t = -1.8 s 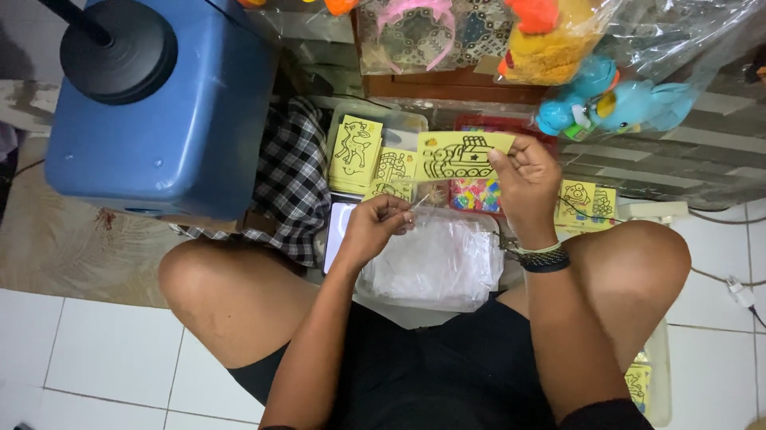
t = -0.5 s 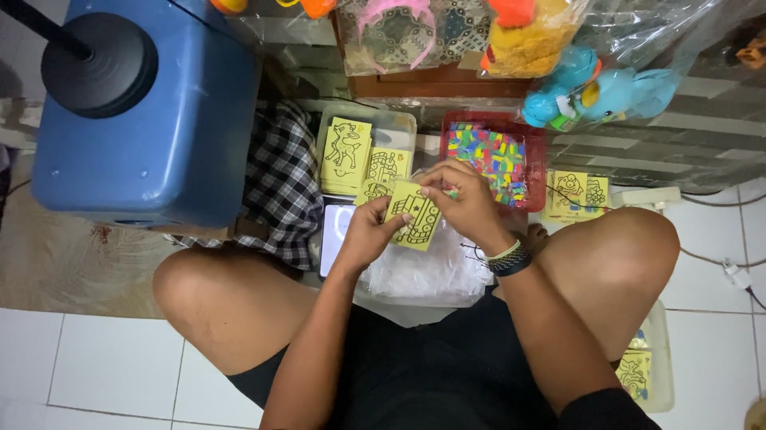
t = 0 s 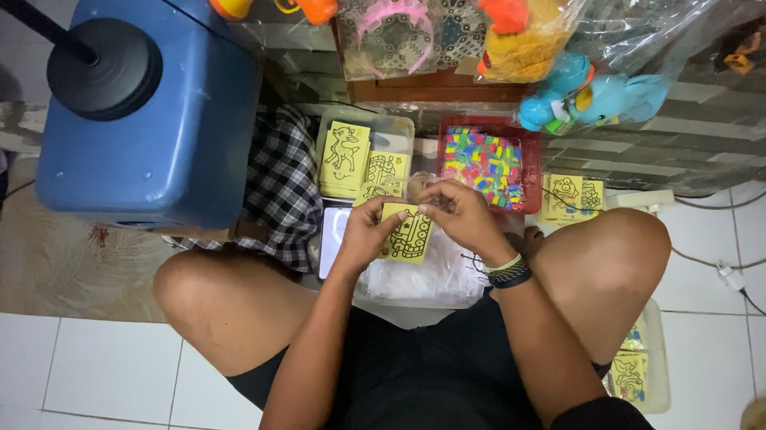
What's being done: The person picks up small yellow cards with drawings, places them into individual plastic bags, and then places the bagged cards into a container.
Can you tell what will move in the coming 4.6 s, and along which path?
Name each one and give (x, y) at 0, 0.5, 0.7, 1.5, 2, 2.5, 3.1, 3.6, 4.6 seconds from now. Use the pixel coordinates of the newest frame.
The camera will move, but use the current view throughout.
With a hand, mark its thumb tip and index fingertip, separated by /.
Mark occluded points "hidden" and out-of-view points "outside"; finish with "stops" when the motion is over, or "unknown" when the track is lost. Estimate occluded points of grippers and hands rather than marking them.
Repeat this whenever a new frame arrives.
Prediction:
yellow card with tank drawing: (406, 232) (400, 219) (372, 196) (380, 197) (384, 200) (401, 211) (414, 220) (412, 224) (395, 209)
small clear plastic bag: (407, 227) (402, 213) (372, 190) (380, 191) (384, 194) (402, 208) (415, 217) (413, 219) (395, 204)
thin wooden stick: hidden hidden hidden hidden hidden (469, 163) (432, 190) hidden hidden
left hand: (404, 218)/(405, 204) (396, 218)/(393, 207) (368, 192)/(365, 185) (378, 194)/(375, 193) (382, 195)/(379, 196) (399, 210)/(397, 204) (409, 223)/(404, 216) (414, 223)/(410, 216) (396, 207)/(392, 203)
right hand: (422, 213)/(420, 199) (438, 183)/(433, 174) (453, 175)/(450, 167) (426, 203)/(418, 201) (427, 198)/(426, 192) (483, 155)/(489, 148) (441, 180)/(445, 171) (415, 199)/(417, 192) (475, 200)/(491, 181)

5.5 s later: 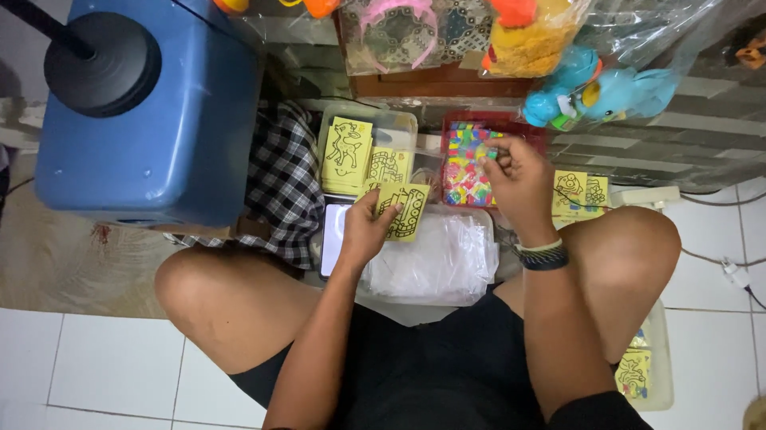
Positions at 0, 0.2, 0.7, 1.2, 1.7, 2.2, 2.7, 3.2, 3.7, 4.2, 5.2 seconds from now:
strip of colored sand packets: (480, 159) (466, 169) (432, 189) (422, 203) (420, 200) (418, 209) (418, 203) (416, 206) (409, 220) stops
left hand: (399, 210)/(394, 205) (405, 215)/(400, 210) (412, 220)/(407, 214) (410, 218)/(408, 209) (408, 215)/(405, 207) (410, 217)/(406, 208) (408, 212)/(404, 205) (407, 210)/(402, 204) (385, 193)/(396, 194) (375, 192)/(369, 169) (390, 201)/(390, 185)
right hand: (485, 162)/(486, 142) (468, 166)/(463, 153) (434, 190)/(435, 178) (429, 191)/(428, 185) (424, 189)/(425, 189) (421, 204)/(424, 197) (435, 179)/(459, 141) (430, 179)/(427, 184) (422, 184)/(423, 197) (418, 182)/(421, 200) (417, 194)/(412, 173)

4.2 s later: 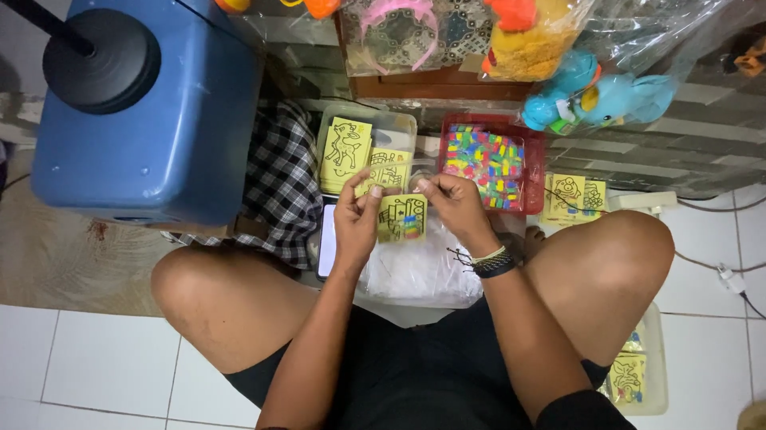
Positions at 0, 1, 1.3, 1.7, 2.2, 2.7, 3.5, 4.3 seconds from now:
yellow card with tank drawing: (401, 217) (400, 214) (399, 213) (398, 212) (405, 202) (421, 188) (397, 210) (398, 202)
small clear plastic bag: (401, 210) (399, 207) (398, 207) (398, 210) (405, 201) (421, 188) (397, 210) (398, 202)
strip of colored sand packets: (410, 226) (411, 222) (410, 220) (407, 219) (414, 209) (427, 201) (408, 220) (409, 212)
left hand: (377, 190)/(371, 167) (392, 199)/(392, 183) (393, 199)/(393, 182) (388, 198)/(387, 180) (393, 206)/(380, 172) (396, 210)/(395, 198) (387, 198)/(383, 185) (382, 195)/(377, 187)
right hand: (420, 182)/(423, 199) (418, 193)/(415, 172) (418, 193)/(414, 175) (420, 192)/(416, 179) (428, 186)/(428, 180) (451, 170)/(452, 167) (412, 197)/(415, 178) (420, 191)/(421, 183)

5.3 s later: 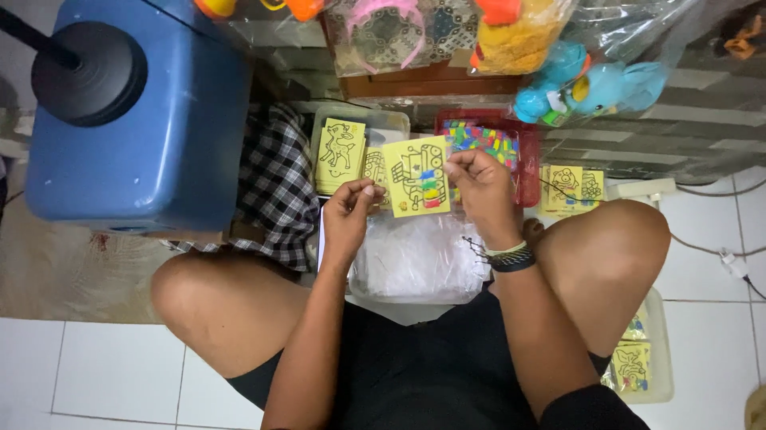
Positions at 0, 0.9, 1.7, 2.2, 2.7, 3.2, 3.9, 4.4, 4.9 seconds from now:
yellow card with tank drawing: (416, 177) (680, 331) (540, 365) hidden hidden hidden hidden hidden hidden
small clear plastic bag: (416, 177) (680, 331) (540, 365) hidden hidden hidden hidden hidden hidden
strip of colored sand packets: (430, 189) (678, 344) hidden hidden hidden hidden hidden hidden hidden
small cup of wooden sticks: hidden (404, 180) (404, 180) (404, 180) (411, 180) (453, 159) (415, 185) (406, 185) (408, 183)
red basket of colorful packets: (488, 155) (488, 155) (488, 155) (488, 155) (488, 155) (488, 155) (451, 152) stops
left hand: (369, 189)/(372, 182) (413, 222)/(413, 210) (391, 216)/(391, 205) (384, 209)/(383, 200) (381, 210)/(380, 200) (379, 211)/(379, 196) (384, 205)/(388, 197) (385, 203)/(390, 198) (388, 198)/(390, 199)
right hand: (446, 166)/(448, 162) (710, 352)/(712, 343) (559, 360)/(573, 357) (590, 158)/(600, 141) (413, 198)/(413, 166) (447, 172)/(456, 135) (417, 206)/(415, 168) (414, 210)/(408, 163) (479, 188)/(492, 169)

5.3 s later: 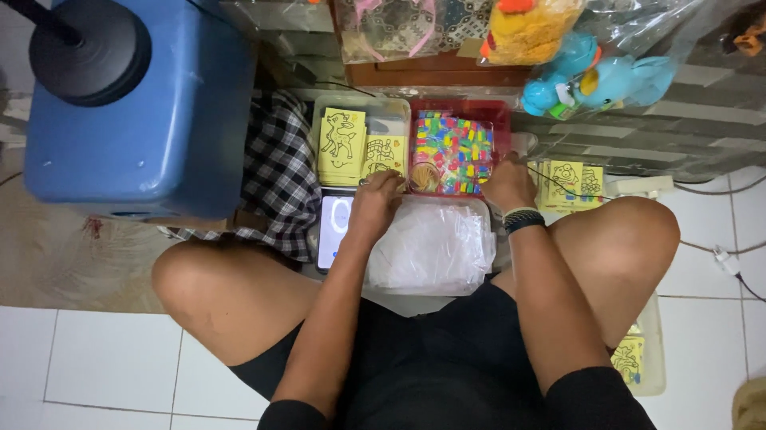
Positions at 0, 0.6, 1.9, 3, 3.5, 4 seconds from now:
small clear plastic bag: hidden (413, 240) (410, 186) (405, 184) (412, 193) (402, 199)
left hand: (398, 201)/(402, 184) (398, 245)/(401, 229) (372, 201)/(385, 164) (401, 199)/(402, 190) (406, 204)/(403, 193) (405, 204)/(410, 186)
right hand: (490, 179)/(507, 165) (425, 249)/(435, 232) (436, 185)/(427, 177) (424, 180)/(431, 163) (422, 187)/(425, 153) (419, 203)/(408, 184)

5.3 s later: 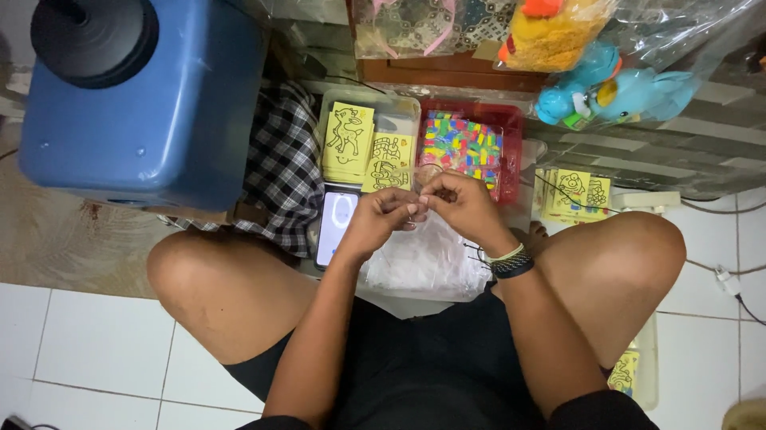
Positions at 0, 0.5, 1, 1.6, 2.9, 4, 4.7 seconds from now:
small clear plastic bag: (419, 201) (347, 153) (350, 150) (352, 155) (413, 221) (423, 217) (407, 206)
yellow card with car drawing: (387, 177) (387, 177) (390, 182) (393, 183) (450, 182) (424, 218) (407, 212)
left hand: (414, 208)/(417, 198) (349, 167)/(347, 158) (355, 171)/(355, 162) (354, 170)/(353, 161) (412, 218)/(415, 210) (422, 229)/(418, 226) (418, 214)/(408, 216)
right hand: (425, 203)/(424, 193) (407, 191)/(403, 185) (406, 187)/(405, 191) (413, 182)/(410, 181) (475, 160)/(472, 163) (429, 190)/(425, 186) (433, 186)/(423, 176)

